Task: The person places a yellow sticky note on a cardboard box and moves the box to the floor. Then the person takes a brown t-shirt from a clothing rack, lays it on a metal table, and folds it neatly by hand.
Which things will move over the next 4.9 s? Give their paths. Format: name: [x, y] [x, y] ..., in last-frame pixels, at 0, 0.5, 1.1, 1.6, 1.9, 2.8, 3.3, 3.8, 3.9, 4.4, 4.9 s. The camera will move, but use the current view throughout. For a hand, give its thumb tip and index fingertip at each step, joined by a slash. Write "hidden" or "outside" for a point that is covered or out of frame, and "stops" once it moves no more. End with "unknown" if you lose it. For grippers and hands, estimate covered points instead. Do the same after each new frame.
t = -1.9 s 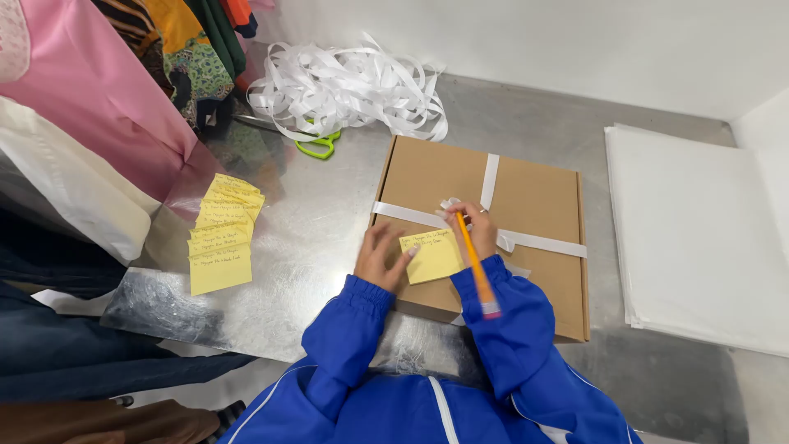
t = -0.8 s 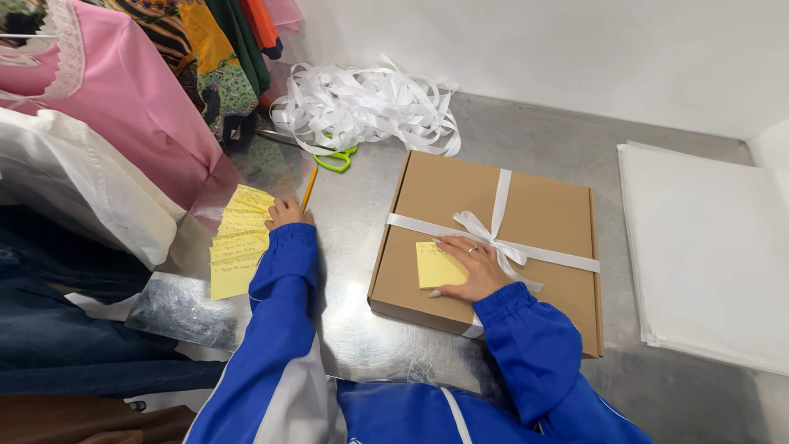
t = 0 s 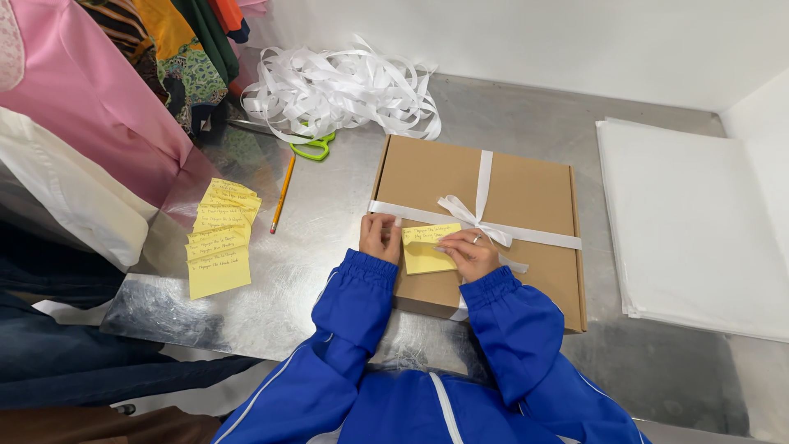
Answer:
yellow sticky note pad: [430, 249] [435, 250] [435, 252] [442, 246] [440, 250] [325, 199] [297, 184] stops
handwritten yellow sticky note: [432, 247] [436, 240] [439, 238] [453, 223] [463, 224] [534, 218] [528, 211] [531, 218] [534, 221] [481, 221] [484, 224]
left hand: [398, 222]/[396, 222] [421, 234]/[408, 238] [415, 235]/[417, 237] [428, 243]/[415, 240] [428, 243]/[419, 237] [317, 213]/[311, 218] [322, 194]/[304, 198] [475, 234]/[463, 214] [483, 231]/[463, 214] [472, 218]/[460, 208] [456, 229]/[459, 220]
right hand: [440, 245]/[439, 244] [444, 244]/[449, 241] [441, 244]/[443, 242] [467, 223]/[463, 230] [478, 221]/[475, 226] [543, 226]/[528, 221] [526, 230]/[530, 220] [546, 237]/[534, 224] [548, 239]/[535, 226] [492, 239]/[484, 233] [479, 245]/[479, 234]

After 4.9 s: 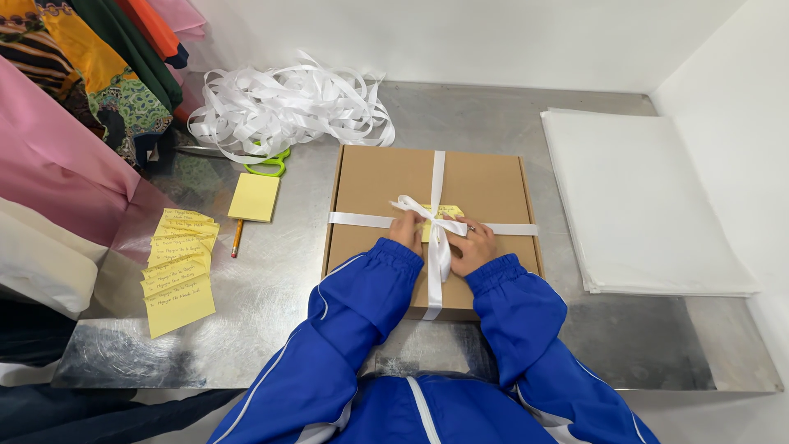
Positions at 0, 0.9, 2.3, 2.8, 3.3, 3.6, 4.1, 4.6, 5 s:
handwritten yellow sticky note: [441, 223] [433, 228] [440, 226] [435, 226] [456, 247] [487, 283] outside outside outside
cardboard box tied with white ribbon: [434, 228] [434, 228] [434, 228] [432, 234] [453, 250] [479, 280] outside outside outside
left hand: [416, 232]/[418, 222] [429, 233]/[419, 204] [341, 221]/[339, 206] [344, 231]/[342, 245] [344, 267]/[356, 268] [366, 284]/[376, 283] [509, 407]/[511, 398] outside/[527, 418] outside
right hand: [439, 245]/[438, 233] [436, 237]/[440, 210] [531, 247]/[556, 237] [513, 253]/[519, 260] [555, 304]/[547, 299] [585, 366]/[572, 357] outside outside outside

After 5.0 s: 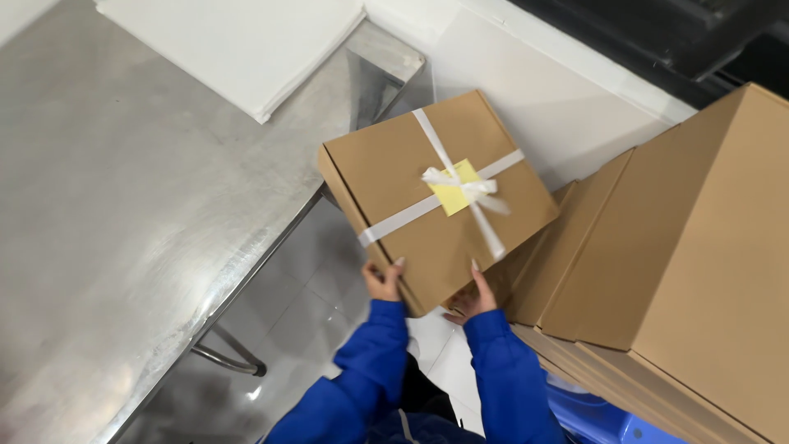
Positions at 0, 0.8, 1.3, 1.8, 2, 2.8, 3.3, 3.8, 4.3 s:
handwritten yellow sticky note: [457, 187] [429, 205] [429, 227] [443, 233] [444, 237] [444, 237] hidden hidden hidden
cardboard box tied with white ribbon: [439, 197] [422, 220] [428, 230] [443, 238] [436, 240] [436, 240] [436, 240] [436, 240] hidden
left hand: [401, 259]/[374, 258] [373, 253]/[373, 263] [385, 264]/[380, 264] [406, 257]/[396, 264] [407, 270]/[401, 275] [240, 263]/[254, 252] outside outside outside
right hand: [472, 259]/[465, 279] [480, 264]/[507, 263] [494, 274]/[503, 263] [493, 279]/[499, 268] [493, 282]/[498, 271] [458, 254]/[457, 235] [243, 264]/[235, 241] outside outside

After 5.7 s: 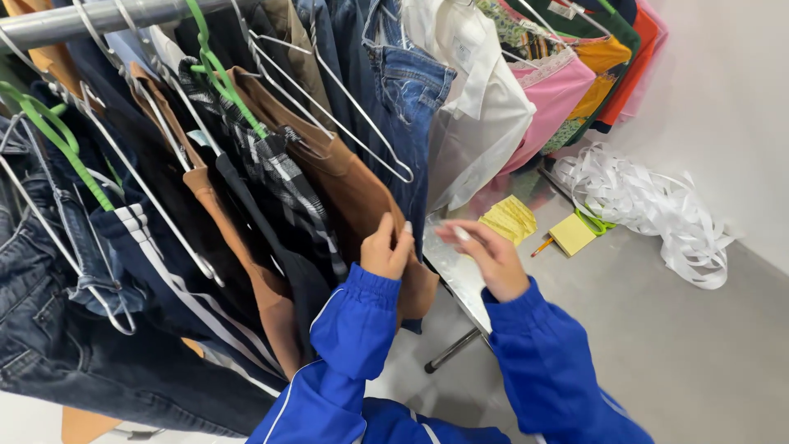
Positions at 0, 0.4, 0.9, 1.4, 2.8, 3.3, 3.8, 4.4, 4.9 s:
brown t-shirt: [357, 210] [373, 217] [421, 273] [491, 356] outside outside outside outside outside
left hand: [409, 228]/[398, 226] [438, 257]/[429, 254] [435, 247]/[432, 242] [490, 328]/[489, 314] outside [578, 420]/[571, 405] [528, 361]/[537, 354] outside outside
right hand: [458, 233]/[445, 221] [405, 213]/[396, 222] [475, 262]/[465, 269] [504, 318]/[500, 314] outside outside outside outside outside

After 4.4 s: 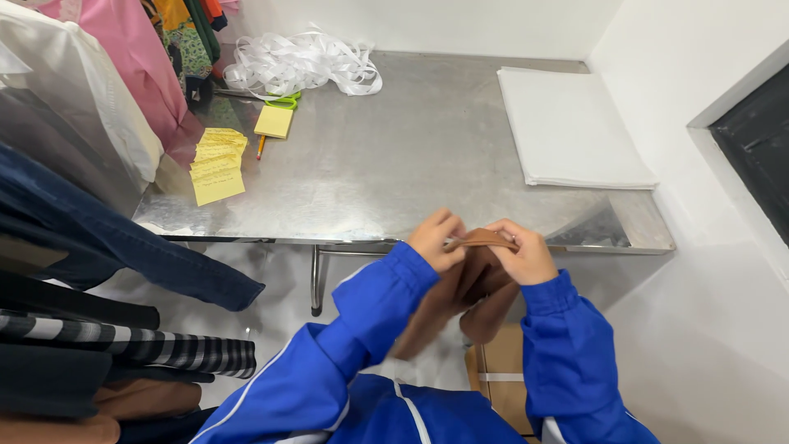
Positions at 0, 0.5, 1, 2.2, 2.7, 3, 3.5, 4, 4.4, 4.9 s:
brown t-shirt: [462, 290] [441, 284] [441, 298] [441, 290] [425, 268] [419, 252] [420, 221] [421, 202] [414, 227] [416, 255]
left hand: [467, 249]/[462, 235] [419, 217]/[421, 225] [459, 253]/[452, 242] [345, 263]/[342, 244] [318, 237]/[331, 227] [320, 217]/[319, 205] [326, 158]/[330, 152] [340, 140]/[341, 142] [338, 190]/[338, 194] [364, 214]/[362, 226]
right hand: [487, 241]/[482, 234] [498, 237]/[491, 238] [478, 259]/[475, 261] [548, 273]/[542, 258] [533, 249]/[524, 242] [543, 224]/[541, 216] [528, 174]/[525, 172] [516, 154]/[513, 153] [504, 207]/[512, 213] [468, 226]/[468, 223]

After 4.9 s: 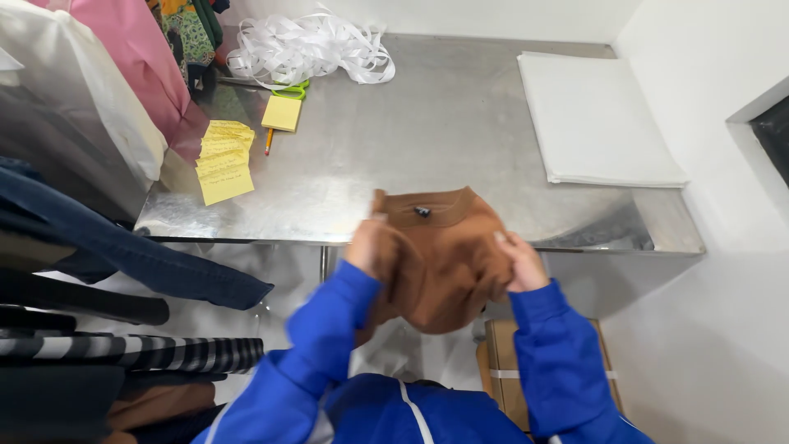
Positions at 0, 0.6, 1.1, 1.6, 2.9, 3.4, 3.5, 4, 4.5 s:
brown t-shirt: [438, 261] [430, 330] [418, 314] [422, 311] [377, 288] [407, 326] [406, 320] [411, 282] [393, 274]
left hand: [384, 218]/[380, 229] [432, 295]/[433, 231] [458, 278]/[459, 279] [403, 267]/[395, 268] [361, 258]/[369, 255] [415, 276]/[426, 269] [402, 264]/[411, 260] [325, 232]/[335, 227] [296, 224]/[303, 222]
right hand: [494, 233]/[492, 228] [446, 296]/[444, 288] [453, 269]/[458, 259] [468, 292]/[469, 270] [493, 273]/[494, 267] [410, 294]/[410, 263] [418, 299]/[423, 282] [499, 271]/[496, 259] [482, 275]/[496, 248]

